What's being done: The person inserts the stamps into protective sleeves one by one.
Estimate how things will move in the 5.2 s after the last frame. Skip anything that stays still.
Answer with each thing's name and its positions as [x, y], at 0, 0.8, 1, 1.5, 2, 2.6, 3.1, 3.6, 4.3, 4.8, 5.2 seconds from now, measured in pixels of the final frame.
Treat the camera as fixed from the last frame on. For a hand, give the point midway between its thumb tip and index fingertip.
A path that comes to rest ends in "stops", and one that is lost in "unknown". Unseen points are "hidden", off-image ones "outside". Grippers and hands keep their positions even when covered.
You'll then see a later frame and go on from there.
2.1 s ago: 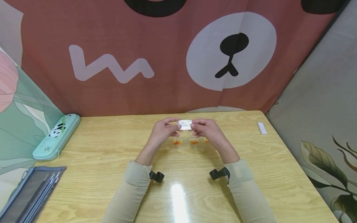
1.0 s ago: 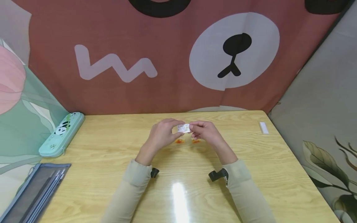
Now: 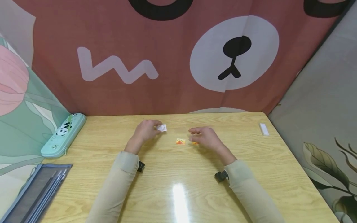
orange and yellow stamp: [181, 142] [181, 142] [181, 142] [181, 142] [180, 142] [184, 136] [194, 122] [195, 121] [194, 124] [196, 121] [195, 120]
clear plastic sleeve: hidden hidden hidden hidden hidden [179, 132] [180, 126] [180, 124] [180, 125] [181, 121] [184, 121]
left hand: [163, 128] [165, 129] [173, 126] [179, 129] [182, 130] [181, 131] [183, 124] [182, 121] [181, 123] [183, 119] [186, 120]
right hand: [190, 134] [187, 137] [187, 137] [185, 140] [184, 142] [189, 137] [197, 124] [198, 121] [198, 124] [199, 119] [199, 119]

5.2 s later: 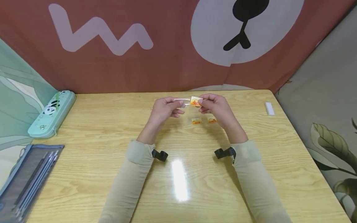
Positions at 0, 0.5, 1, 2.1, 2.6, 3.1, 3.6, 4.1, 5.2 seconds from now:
orange and yellow stamp: [196, 102] [196, 102] [196, 101] [196, 101] [195, 102] [195, 103] [194, 104] [193, 105] [191, 107]
clear plastic sleeve: [183, 102] [183, 102] [183, 102] [184, 102] [186, 103] [187, 103] [189, 104] [190, 105] [190, 107]

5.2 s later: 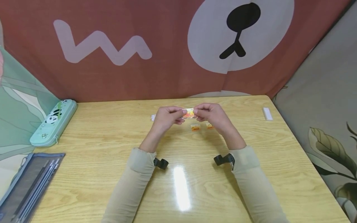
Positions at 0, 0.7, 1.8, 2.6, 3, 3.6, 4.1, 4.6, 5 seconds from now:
orange and yellow stamp: [189, 113] [189, 116] [188, 117] [190, 114] [188, 115] [178, 114] [178, 117] [177, 118] hidden
clear plastic sleeve: [188, 113] [188, 116] [187, 117] [189, 114] [187, 115] [178, 114] [177, 117] [176, 118] hidden
left hand: [188, 111] [189, 114] [190, 116] [190, 114] [188, 116] [180, 114] [178, 116] [177, 118] [187, 109]
right hand: [195, 111] [194, 113] [193, 116] [195, 113] [195, 111] [199, 116] [201, 117] [202, 119] [202, 124]

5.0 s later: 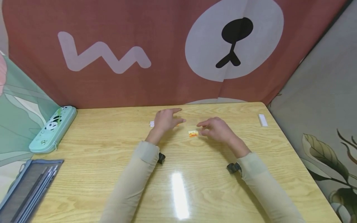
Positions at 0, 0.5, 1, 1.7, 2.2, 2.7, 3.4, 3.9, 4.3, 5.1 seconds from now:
orange and yellow stamp: [194, 133] [194, 133] [193, 134] [193, 136] [196, 122] [193, 110] stops
clear plastic sleeve: hidden hidden hidden [190, 126] [186, 118] [180, 112] [181, 112] stops
left hand: [185, 115] [192, 119] [192, 121] [191, 123] [187, 116] [179, 110] [181, 111] stops
right hand: [199, 130] [198, 134] [196, 135] [196, 137] [199, 123] [195, 110] stops

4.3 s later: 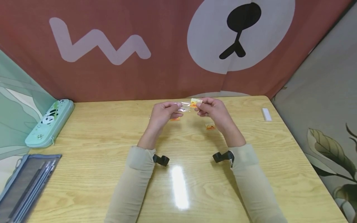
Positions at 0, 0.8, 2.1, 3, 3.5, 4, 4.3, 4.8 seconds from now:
left hand: [183, 105] [183, 102] [183, 105] [184, 104] [187, 106] stops

